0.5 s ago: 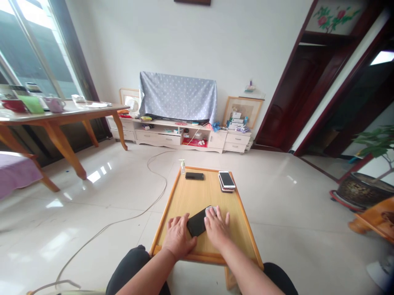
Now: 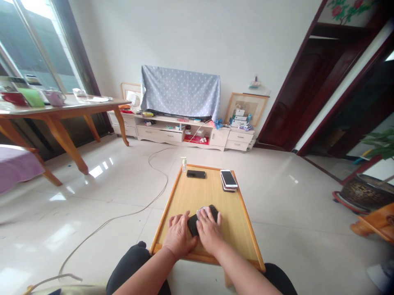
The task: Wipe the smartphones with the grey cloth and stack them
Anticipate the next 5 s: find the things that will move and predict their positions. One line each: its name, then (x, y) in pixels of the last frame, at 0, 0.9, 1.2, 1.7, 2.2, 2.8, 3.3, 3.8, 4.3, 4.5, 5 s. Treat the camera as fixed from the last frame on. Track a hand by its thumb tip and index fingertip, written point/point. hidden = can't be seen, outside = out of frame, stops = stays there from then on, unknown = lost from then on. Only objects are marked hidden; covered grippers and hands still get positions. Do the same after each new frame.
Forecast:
black smartphone: (203, 220) (202, 219) (202, 218) (201, 218) (202, 218) (202, 219) (205, 219) (209, 220) (212, 222) (210, 217) (210, 190)
grey cloth: (204, 211) (208, 216) (217, 211) (211, 205) (220, 213) (202, 213) (222, 216) hidden hidden hidden (222, 225)
left hand: (193, 235)/(190, 213) (194, 235)/(190, 213) (193, 236)/(191, 213) (193, 235)/(190, 212) (194, 235)/(191, 213) (194, 234)/(191, 212) (194, 236)/(193, 216) (201, 234)/(194, 218) (202, 221)/(199, 216) (199, 208)/(197, 208) (191, 185)/(192, 185)
right hand: (201, 220)/(199, 211) (206, 226)/(202, 217) (212, 220)/(209, 213) (208, 213)/(204, 206) (214, 223)/(211, 216) (202, 221)/(196, 215) (218, 229)/(217, 218) (221, 228)/(218, 214) (212, 234)/(205, 209) (211, 232)/(205, 203) (211, 201)/(211, 185)

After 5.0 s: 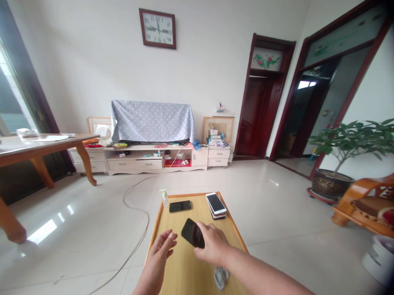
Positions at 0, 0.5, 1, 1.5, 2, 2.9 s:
black smartphone: (196, 235) (210, 195) (208, 197) (210, 197) (213, 202) (208, 202)
black smartphone: (180, 206) (180, 206) (180, 206) (180, 206) (180, 206) (182, 232)
left hand: (171, 236)/(174, 233) (168, 232)/(169, 232) (171, 232)/(171, 232) (172, 233)/(172, 232) (175, 236)/(174, 237) (174, 252)/(172, 235)
right hand: (199, 250)/(197, 225) (208, 199)/(215, 194) (206, 202)/(212, 195) (206, 200)/(215, 193) (197, 198)/(200, 190) (177, 240)/(175, 229)

